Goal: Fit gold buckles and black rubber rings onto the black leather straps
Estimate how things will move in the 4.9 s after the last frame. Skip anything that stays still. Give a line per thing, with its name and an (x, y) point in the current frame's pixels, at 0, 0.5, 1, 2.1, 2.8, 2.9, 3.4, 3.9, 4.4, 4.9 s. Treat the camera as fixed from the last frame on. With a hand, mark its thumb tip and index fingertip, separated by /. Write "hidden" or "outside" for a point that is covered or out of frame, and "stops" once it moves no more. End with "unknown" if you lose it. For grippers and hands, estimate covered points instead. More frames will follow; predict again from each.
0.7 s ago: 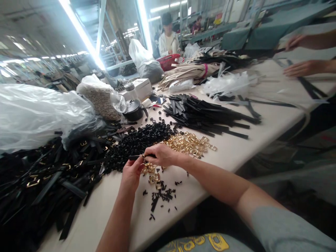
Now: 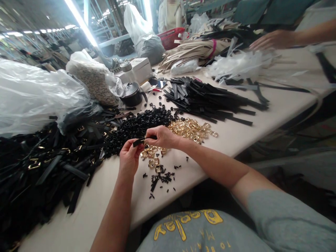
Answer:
black leather strap: (144, 140) (148, 147) (146, 145) (137, 124) (134, 125) (133, 125) (133, 125) (132, 129) (130, 131) (133, 126)
left hand: (136, 142)/(136, 139) (146, 147)/(143, 144) (147, 147)/(144, 145) (146, 143)/(146, 142) (131, 157)/(130, 158) (134, 158)/(134, 158) (131, 161)/(129, 162) (133, 148)/(129, 149) (133, 144)/(130, 146) (126, 151)/(125, 150)
right hand: (146, 140)/(149, 141) (147, 144)/(150, 146) (146, 141)/(153, 140) (141, 139)/(142, 141) (143, 138)/(147, 139) (143, 138)/(147, 140) (143, 138)/(147, 140) (142, 142)/(145, 144) (142, 143)/(145, 145) (144, 139)/(147, 141)

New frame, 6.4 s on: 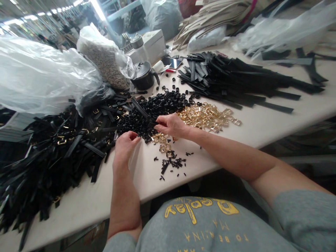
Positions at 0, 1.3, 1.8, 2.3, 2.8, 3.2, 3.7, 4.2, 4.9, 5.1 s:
black leather strap: (143, 113) (141, 117) (141, 117) (147, 121) (148, 123) (147, 120) (147, 120) (141, 118) (140, 121) (139, 124)
left hand: (138, 138)/(137, 138) (149, 131)/(144, 128) (149, 129)/(146, 127) (151, 131)/(148, 130) (151, 131)/(149, 129) (152, 130)/(148, 128) (155, 132)/(152, 129) (154, 130)/(151, 127) (148, 126)/(146, 128) (144, 124)/(142, 126)
right hand: (155, 127)/(159, 129) (154, 131)/(156, 132) (155, 132)/(157, 133) (158, 133)/(161, 135) (155, 131)/(162, 134) (155, 133)/(160, 134) (158, 132)/(160, 134) (157, 131)/(154, 132) (155, 128)/(153, 130) (156, 129)/(154, 131)

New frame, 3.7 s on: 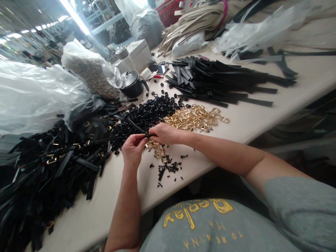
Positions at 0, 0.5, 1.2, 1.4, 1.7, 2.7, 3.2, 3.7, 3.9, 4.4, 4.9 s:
black leather strap: (138, 128) (131, 127) (131, 129) (130, 133) (129, 134) (130, 131) (46, 153) hidden hidden hidden hidden
gold buckle: hidden hidden hidden (135, 131) (140, 133) (136, 132) (55, 144) hidden hidden hidden hidden
left hand: (147, 139)/(144, 136) (146, 138)/(142, 134) (139, 134)/(138, 136) (135, 133)/(134, 135) (140, 133)/(139, 134) (136, 131)/(139, 131) (43, 147)/(46, 156) (83, 152)/(67, 148) (120, 138)/(107, 132) (129, 136)/(120, 128) (130, 135)/(122, 127)
right hand: (151, 138)/(153, 140) (150, 138)/(147, 139) (146, 135)/(145, 137) (148, 136)/(147, 138) (148, 135)/(147, 137) (146, 129)/(150, 132) (152, 124)/(153, 125) (165, 100)/(165, 102) (177, 95)/(177, 96) (199, 96)/(197, 96) (197, 96)/(196, 95)

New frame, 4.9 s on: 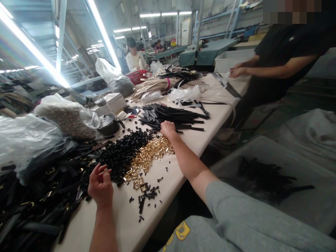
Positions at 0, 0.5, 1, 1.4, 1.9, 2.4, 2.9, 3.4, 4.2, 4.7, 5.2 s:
black leather strap: hidden (131, 148) (124, 169) (114, 168) (141, 146) (130, 165) (127, 166) (127, 166) (125, 165) (127, 167) (127, 162)
left hand: (107, 169)/(99, 163) (117, 166)/(113, 161) (119, 167)/(114, 160) (100, 173)/(93, 167) (130, 168)/(126, 163) (115, 169)/(117, 167) (118, 168)/(114, 170) (124, 170)/(123, 167) (118, 171)/(113, 172) (118, 169)/(114, 168) (122, 171)/(119, 169)
right hand: (163, 129)/(162, 128) (137, 145)/(133, 144) (129, 171)/(126, 167) (130, 160)/(125, 157) (129, 150)/(121, 151) (135, 160)/(134, 162) (126, 168)/(125, 166) (129, 166)/(129, 168) (128, 165)/(128, 164) (125, 169)/(124, 166) (129, 159)/(130, 161)

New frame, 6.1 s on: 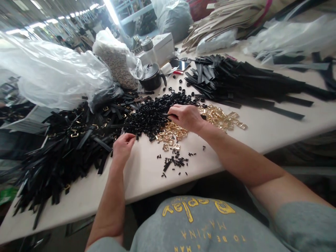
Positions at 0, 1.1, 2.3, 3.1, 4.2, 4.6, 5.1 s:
black leather strap: (169, 116) (164, 122) (163, 126) (163, 126) stops
left hand: (135, 138)/(136, 138) (151, 125)/(149, 127) (164, 130)/(160, 127) (156, 128)/(152, 126) (166, 150)/(165, 149) (165, 149)/(165, 147) (165, 150)/(163, 151)
right hand: (169, 115)/(170, 116) (162, 123)/(164, 123) (158, 130)/(156, 120) (164, 127)/(166, 126) stops

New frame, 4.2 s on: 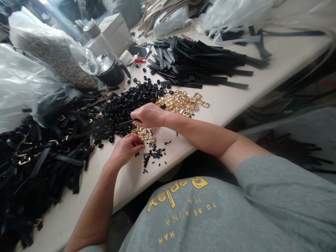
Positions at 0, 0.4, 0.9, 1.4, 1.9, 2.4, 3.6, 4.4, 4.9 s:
black leather strap: (130, 122) (130, 123) (130, 122) (131, 120) (132, 117) (129, 118) (123, 124) (127, 121) (126, 119)
gold buckle: hidden hidden (142, 144) (134, 135) (124, 127) (112, 124) (121, 121) (118, 120) (116, 119)
left hand: (143, 146)/(142, 145) (142, 145)/(142, 143) (141, 146)/(140, 148) (134, 136)/(133, 130) (117, 124)/(119, 124) (110, 121)/(110, 120) (118, 117)/(120, 119) (112, 120)/(112, 123) (111, 121)/(112, 124)
right hand: (133, 121)/(137, 120) (133, 122)/(137, 121) (133, 122)/(137, 121) (134, 120)/(138, 120) (134, 118)/(138, 117) (133, 120)/(137, 119) (125, 124)/(124, 124) (132, 120)/(134, 123) (130, 120)/(133, 123)

